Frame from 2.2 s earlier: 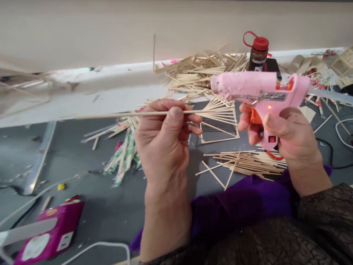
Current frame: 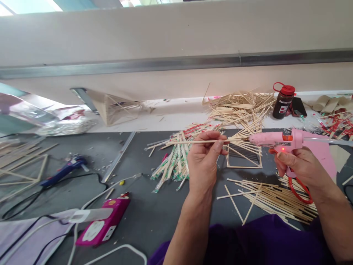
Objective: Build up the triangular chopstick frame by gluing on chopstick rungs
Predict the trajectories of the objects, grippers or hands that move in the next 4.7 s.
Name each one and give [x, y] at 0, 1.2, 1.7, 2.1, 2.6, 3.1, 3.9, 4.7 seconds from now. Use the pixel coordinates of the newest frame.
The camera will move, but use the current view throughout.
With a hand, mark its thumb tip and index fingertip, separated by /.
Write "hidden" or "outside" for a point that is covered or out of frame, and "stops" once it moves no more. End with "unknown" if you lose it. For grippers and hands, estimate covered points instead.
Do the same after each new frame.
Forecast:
pink hot glue gun: [283, 141] [285, 136] [285, 130] [285, 133] [291, 138] [290, 142] stops
single wooden chopstick: [197, 141] [200, 141] [206, 142] [209, 143] [205, 144] stops
left hand: [223, 141]/[218, 135] [226, 140]/[221, 135] [231, 141]/[226, 137] [235, 143]/[229, 137] [230, 142]/[224, 136] stops
right hand: [275, 154]/[283, 175] [286, 139]/[271, 152] [287, 138]/[273, 137] [285, 142]/[273, 143] [288, 152]/[278, 152] [284, 153]/[286, 166] [279, 152]/[290, 171] [283, 152]/[290, 168]

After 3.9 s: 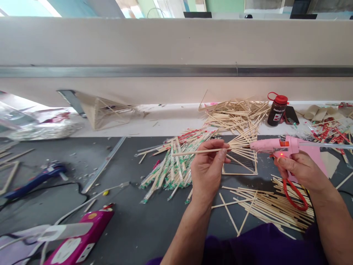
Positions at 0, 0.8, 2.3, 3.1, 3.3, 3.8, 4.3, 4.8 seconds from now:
pink hot glue gun: [280, 148] [281, 148] [289, 153] [288, 153] [287, 153] [289, 150] [288, 151] [286, 144]
single wooden chopstick: [202, 152] [201, 151] [258, 170] [258, 170] [258, 170] [261, 172] [260, 172] [258, 171]
left hand: [226, 149]/[222, 144] [225, 148]/[222, 144] [268, 175]/[267, 171] [270, 176]/[269, 173] [269, 177]/[269, 172] [270, 181]/[270, 176] [268, 179]/[268, 174] [272, 179]/[269, 175]
right hand: [274, 159]/[284, 177] [277, 159]/[284, 175] [285, 168]/[288, 179] [284, 166]/[286, 177] [283, 166]/[287, 180] [287, 161]/[288, 178] [285, 164]/[287, 178] [284, 152]/[279, 165]

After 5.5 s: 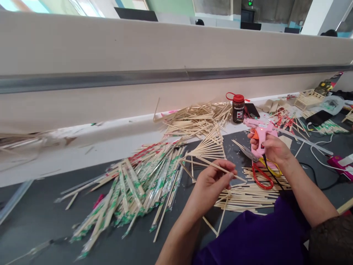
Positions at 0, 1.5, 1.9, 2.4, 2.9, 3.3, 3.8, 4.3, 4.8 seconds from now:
pink hot glue gun: [261, 133] [269, 145] [264, 144] stops
single wooden chopstick: [222, 169] [217, 165] [219, 165] [218, 164] [202, 164] [198, 168] stops
left hand: [236, 172]/[234, 169] [232, 169]/[230, 164] [236, 171]/[234, 167] [226, 175]/[230, 168] [166, 175]/[162, 169] [181, 171]/[176, 160] [181, 167]/[178, 160] [182, 165]/[179, 160] [183, 162]/[180, 159]
right hand: [261, 145]/[255, 133] [274, 152]/[271, 149] [250, 162]/[248, 164] [222, 166]/[221, 167] [215, 154]/[215, 159] [206, 157]/[208, 162] [204, 158]/[206, 164] stops

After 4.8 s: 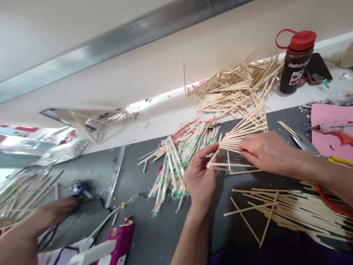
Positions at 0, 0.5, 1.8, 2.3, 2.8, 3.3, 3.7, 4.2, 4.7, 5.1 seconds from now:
single wooden chopstick: [236, 165] [235, 166] [230, 170] [234, 166] [239, 164] [239, 164] [239, 163] [244, 166] [240, 163] [240, 164]
left hand: [218, 153]/[215, 146] [217, 153]/[216, 148] [214, 156]/[214, 154] [215, 154]/[215, 151] [219, 153]/[219, 148] [219, 153]/[220, 149] [221, 153]/[220, 147] [248, 195]/[242, 176] [254, 165]/[248, 158] [259, 160]/[251, 156]
right hand: [244, 151]/[246, 157] [244, 152]/[246, 157] [246, 157]/[242, 161] [252, 146]/[253, 150] [278, 175]/[275, 183] [257, 160]/[259, 167] [268, 164]/[264, 170] [283, 160]/[279, 162] [286, 161]/[283, 165] [283, 162]/[280, 165]

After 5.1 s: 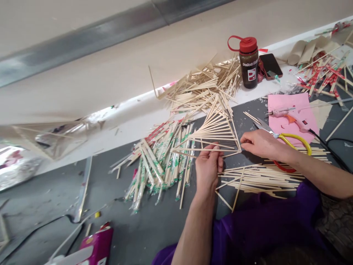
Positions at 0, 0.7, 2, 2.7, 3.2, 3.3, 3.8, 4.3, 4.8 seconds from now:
right hand: [244, 145]/[243, 148] [240, 147]/[238, 148] [236, 146]/[239, 149] [238, 146]/[238, 148] [240, 143]/[239, 151] [239, 144]/[239, 151] [238, 146]/[240, 152] [234, 146]/[239, 151] [234, 146]/[241, 152]

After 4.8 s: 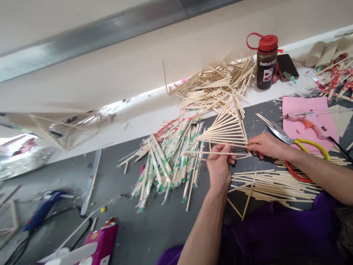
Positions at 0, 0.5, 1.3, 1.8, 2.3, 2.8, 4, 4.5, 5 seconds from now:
single wooden chopstick: [216, 153] [215, 153] [216, 154] [216, 154] [217, 153] [217, 153] [221, 155] [213, 165] [213, 166]
left hand: [231, 144]/[227, 148] [231, 144]/[227, 148] [233, 144]/[229, 147] [233, 144]/[230, 148] [233, 144]/[230, 147] [233, 143]/[230, 146] [233, 155]/[228, 148] [194, 178]/[169, 159] [200, 157]/[196, 145]
right hand: [247, 149]/[253, 155] [247, 148]/[253, 155] [246, 147]/[251, 153] [246, 147]/[253, 155] [247, 146]/[254, 156] [247, 147]/[250, 153] [247, 148]/[252, 155] [246, 156]/[250, 162] [245, 158]/[250, 163]

